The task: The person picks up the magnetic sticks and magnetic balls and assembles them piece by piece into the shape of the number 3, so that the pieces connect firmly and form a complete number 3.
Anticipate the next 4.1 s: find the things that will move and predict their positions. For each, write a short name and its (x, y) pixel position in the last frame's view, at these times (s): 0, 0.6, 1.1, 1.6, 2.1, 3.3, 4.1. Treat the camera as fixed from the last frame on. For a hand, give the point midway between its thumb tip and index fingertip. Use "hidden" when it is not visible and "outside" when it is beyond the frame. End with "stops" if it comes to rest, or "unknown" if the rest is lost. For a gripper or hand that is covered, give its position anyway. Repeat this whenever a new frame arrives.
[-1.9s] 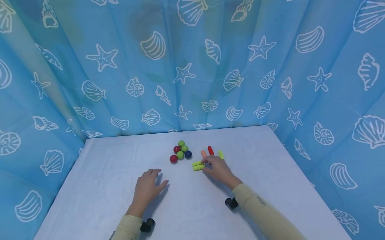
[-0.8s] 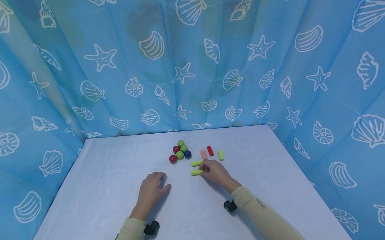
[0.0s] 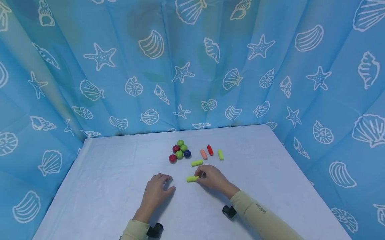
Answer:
yellow-green magnetic stick: (192, 179) (189, 184) (186, 187) stops
left hand: (177, 181) (181, 182) (184, 184) stops
right hand: (199, 177) (195, 181) (193, 184) (191, 185) (191, 185) (193, 161) (190, 153)

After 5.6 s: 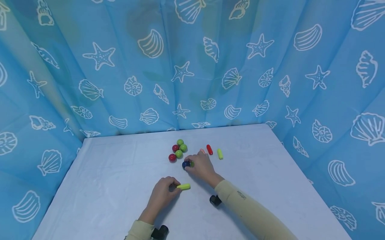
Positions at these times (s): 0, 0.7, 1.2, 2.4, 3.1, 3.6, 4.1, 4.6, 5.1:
dark blue magnetic ball: (186, 165) (189, 169) (191, 173) (194, 181) stops
left hand: (184, 185) (184, 185) (184, 185) (183, 182) (183, 182) (181, 180) (172, 173) (170, 166) (173, 160)
right hand: (188, 163) (191, 167) (194, 170) (196, 178) stops

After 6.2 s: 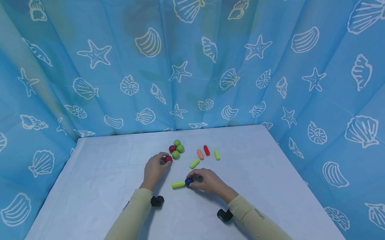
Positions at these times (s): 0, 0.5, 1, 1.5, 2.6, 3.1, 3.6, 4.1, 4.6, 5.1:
red magnetic ball: (168, 159) (166, 163) (166, 169) (166, 175) (166, 183) (167, 184) (167, 184) (169, 184) (169, 184) hidden
left hand: (173, 158) (171, 161) (171, 166) (171, 172) (172, 180) (172, 181) (172, 181) (175, 179) (187, 177) (190, 177)

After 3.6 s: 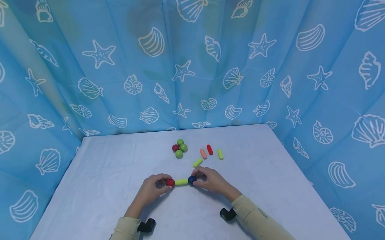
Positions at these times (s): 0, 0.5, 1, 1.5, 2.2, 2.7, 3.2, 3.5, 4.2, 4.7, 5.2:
left hand: (175, 180) (178, 178) (190, 176) (193, 176) stops
right hand: (195, 178) (195, 178) (196, 177) (196, 177) (197, 176) (202, 165) stops

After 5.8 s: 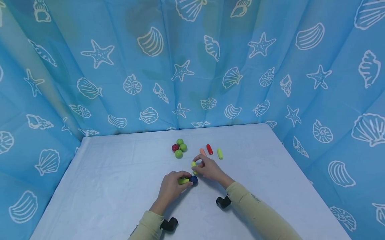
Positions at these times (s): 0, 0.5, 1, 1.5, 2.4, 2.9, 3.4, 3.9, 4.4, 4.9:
right hand: (196, 163) (195, 165) (195, 165) (195, 164) (198, 160) (194, 154) (190, 147) stops

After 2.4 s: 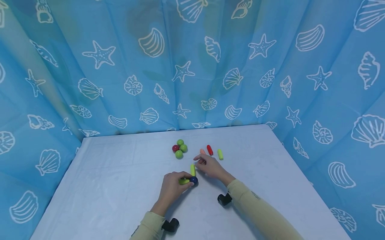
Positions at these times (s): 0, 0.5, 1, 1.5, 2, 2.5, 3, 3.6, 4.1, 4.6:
green magnetic ball: (183, 149) (183, 149) (183, 149) (183, 149) (184, 148) (185, 149) (189, 153) (193, 159) stops
right hand: (198, 160) (194, 155) (190, 148) (187, 146) (186, 147) (188, 147) (191, 151) (195, 157) stops

